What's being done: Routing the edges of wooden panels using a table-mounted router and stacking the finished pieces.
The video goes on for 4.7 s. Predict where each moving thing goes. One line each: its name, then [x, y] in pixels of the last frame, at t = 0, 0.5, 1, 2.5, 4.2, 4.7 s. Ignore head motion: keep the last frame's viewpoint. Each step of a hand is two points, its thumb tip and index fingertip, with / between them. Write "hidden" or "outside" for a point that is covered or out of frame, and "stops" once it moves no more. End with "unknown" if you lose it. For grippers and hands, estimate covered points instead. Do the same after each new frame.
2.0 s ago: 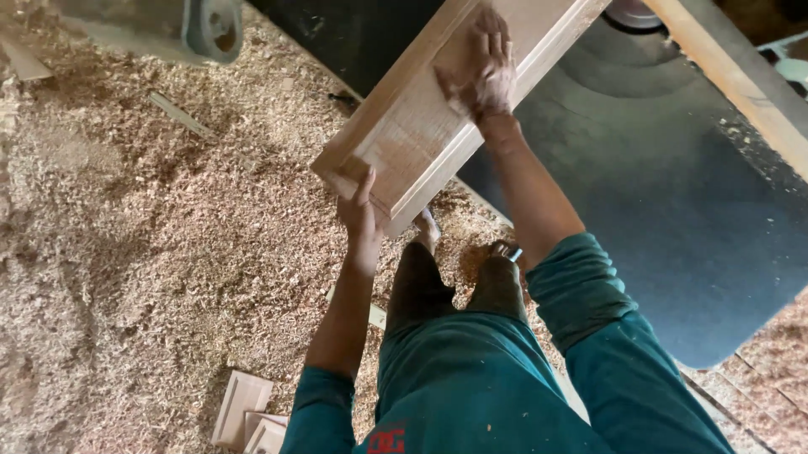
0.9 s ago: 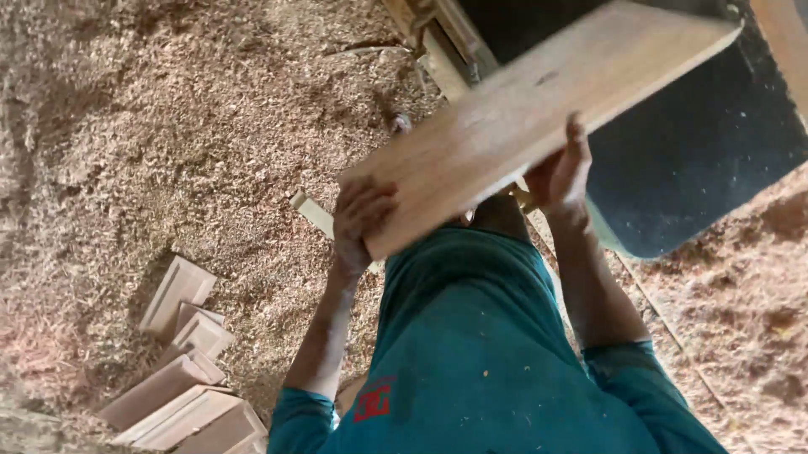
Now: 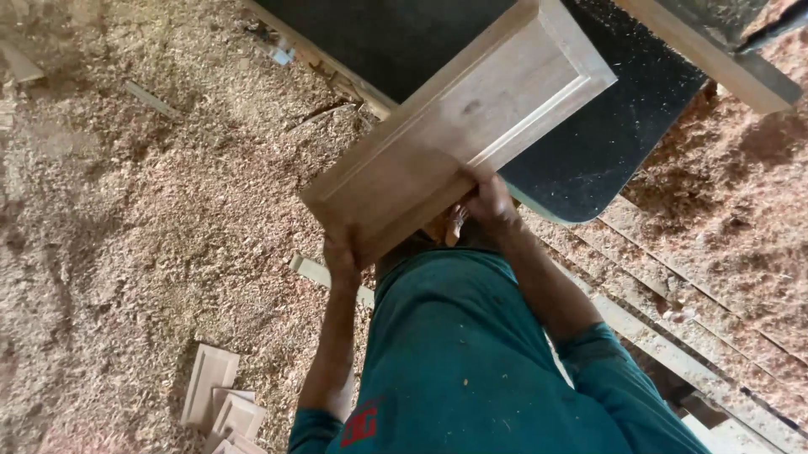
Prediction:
reddish-brown raised wooden panel: [461, 132] [484, 110] [472, 81] [365, 26] [276, 44] [232, 66]
left hand: [351, 213]/[346, 214] [410, 203]/[401, 205] [398, 174]/[384, 181] [300, 96]/[294, 96] [265, 143]/[259, 138] [200, 185]/[184, 146]
right hand: [460, 193]/[460, 166] [462, 103]/[480, 76] [446, 73]/[468, 39] [355, 9]/outside unknown

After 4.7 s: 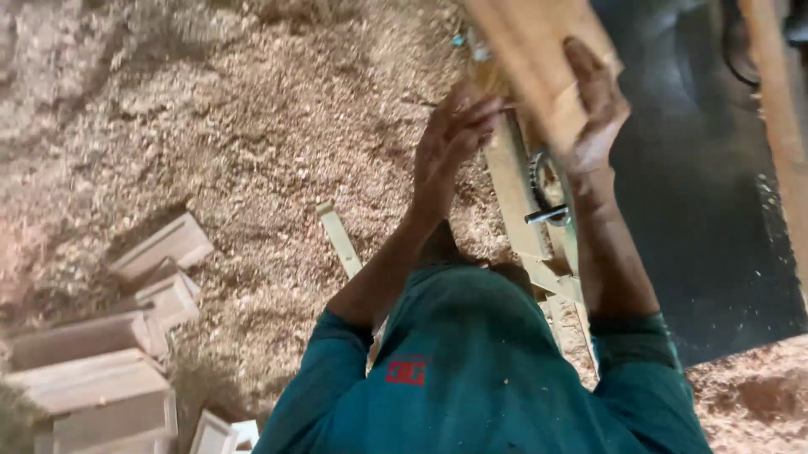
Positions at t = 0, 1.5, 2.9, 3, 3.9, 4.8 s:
reddish-brown raised wooden panel: [543, 57] [641, 220] [630, 119] [627, 114] [626, 82] [612, 58]
left hand: [467, 133]/[465, 88] [538, 236]/[490, 230] [561, 128]/[523, 131] [553, 126]/[515, 129] [553, 83]/[520, 90] [511, 70]/[495, 69]
right hand: [538, 106]/[573, 65] [615, 199]/[652, 192] [588, 110]/[630, 96] [587, 105]/[628, 92] [578, 80]/[616, 66] [580, 46]/[618, 34]

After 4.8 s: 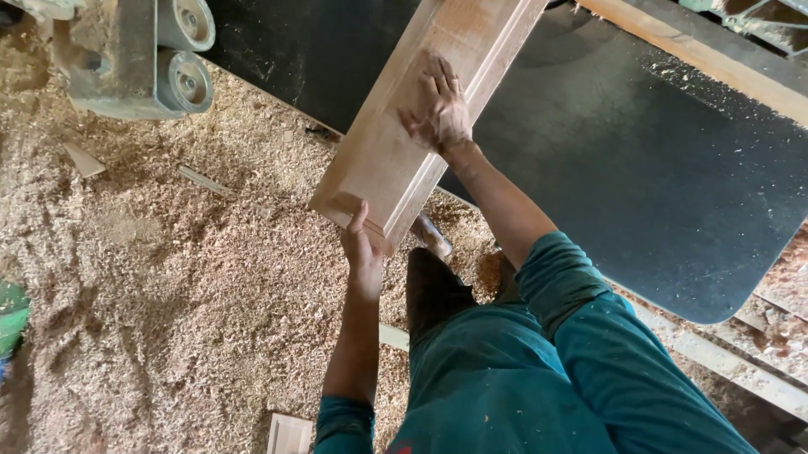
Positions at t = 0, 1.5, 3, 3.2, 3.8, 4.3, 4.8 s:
reddish-brown raised wooden panel: [432, 101] [530, 179] [466, 125] [454, 124] [426, 123] [405, 117] [406, 105]
left hand: [364, 202]/[355, 196] [444, 342]/[442, 326] [437, 240]/[428, 238] [421, 229]/[415, 231] [388, 210]/[382, 210] [364, 197]/[362, 199] [335, 179]/[338, 185]
right hand: [400, 109]/[419, 73] [565, 229]/[561, 216] [461, 152]/[483, 106] [445, 146]/[469, 99] [415, 129]/[437, 85] [392, 118]/[414, 73] [371, 90]/[382, 51]

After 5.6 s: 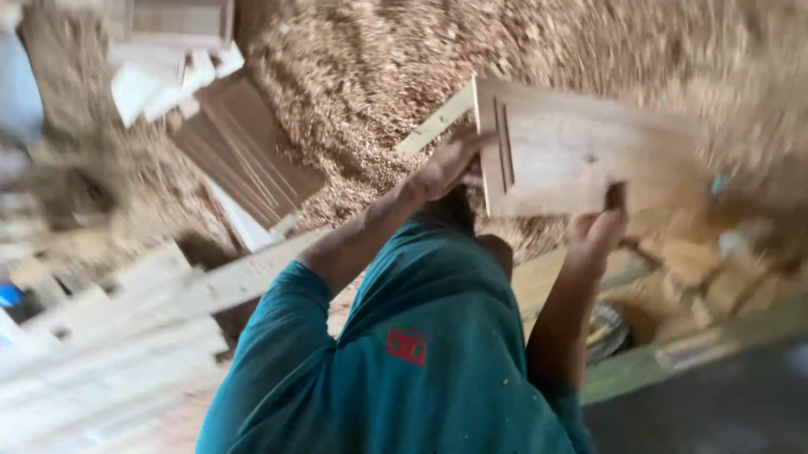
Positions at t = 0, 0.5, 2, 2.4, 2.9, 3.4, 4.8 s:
reddish-brown raised wooden panel: [583, 151] [385, 141] outside stops
left hand: [492, 129]/[499, 135] [359, 158]/[365, 158] [230, 75]/[259, 90] [188, 18]/[214, 52] outside/[208, 42] outside/[199, 26] outside/[210, 36]
right hand: [619, 180]/[620, 170] [452, 139]/[455, 149] outside outside outside outside outside

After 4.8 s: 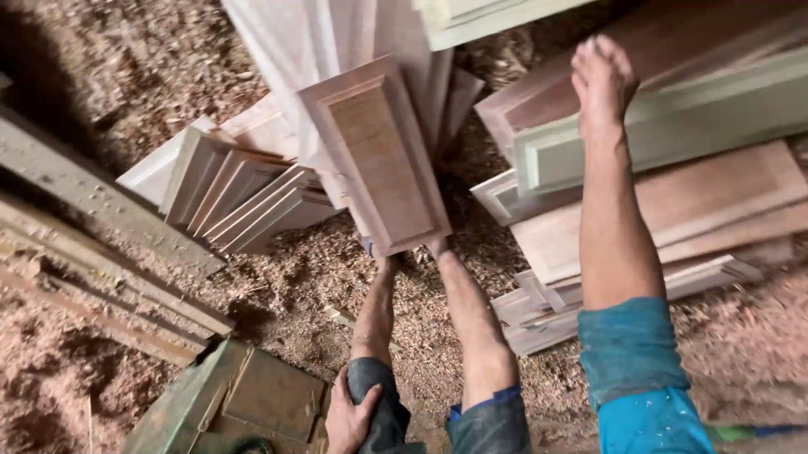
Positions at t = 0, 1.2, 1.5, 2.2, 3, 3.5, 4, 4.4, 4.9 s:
pale greenish raised wooden panel: [669, 126] [653, 168] stops
pale greenish raised wooden panel: [499, 13] [436, 363] [441, 324] [128, 448] outside [322, 430] [202, 446] outside outside
left hand: [378, 385]/[347, 367] outside outside outside outside outside outside outside outside
right hand: [589, 45]/[595, 40] outside/[414, 442] outside outside outside outside outside outside outside

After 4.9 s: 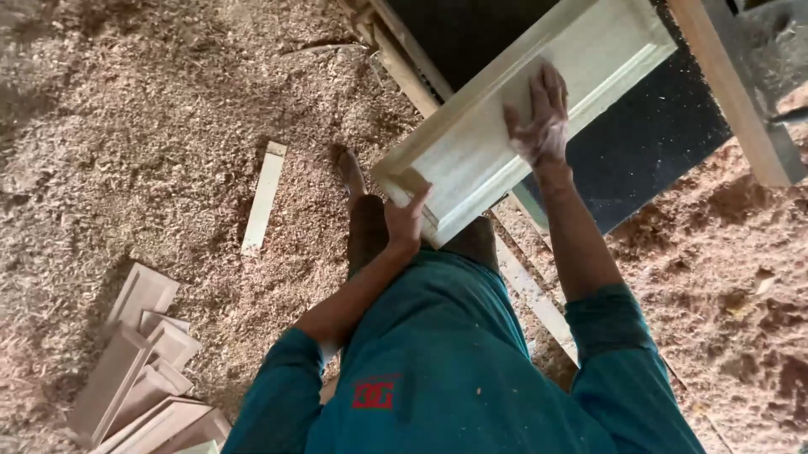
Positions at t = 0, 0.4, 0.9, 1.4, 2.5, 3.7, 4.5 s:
pale greenish raised wooden panel: [524, 113] [530, 83] [490, 33] outside outside [515, 70] outside
left hand: [429, 185]/[417, 184] [423, 150]/[402, 145] [379, 105]/[366, 111] [342, 49]/[332, 59] outside [410, 138]/[390, 135] [354, 82]/[346, 96]
right hand: [504, 101]/[532, 68] [504, 68]/[526, 46] [461, 19]/outside outside outside [494, 54]/[527, 16] outside

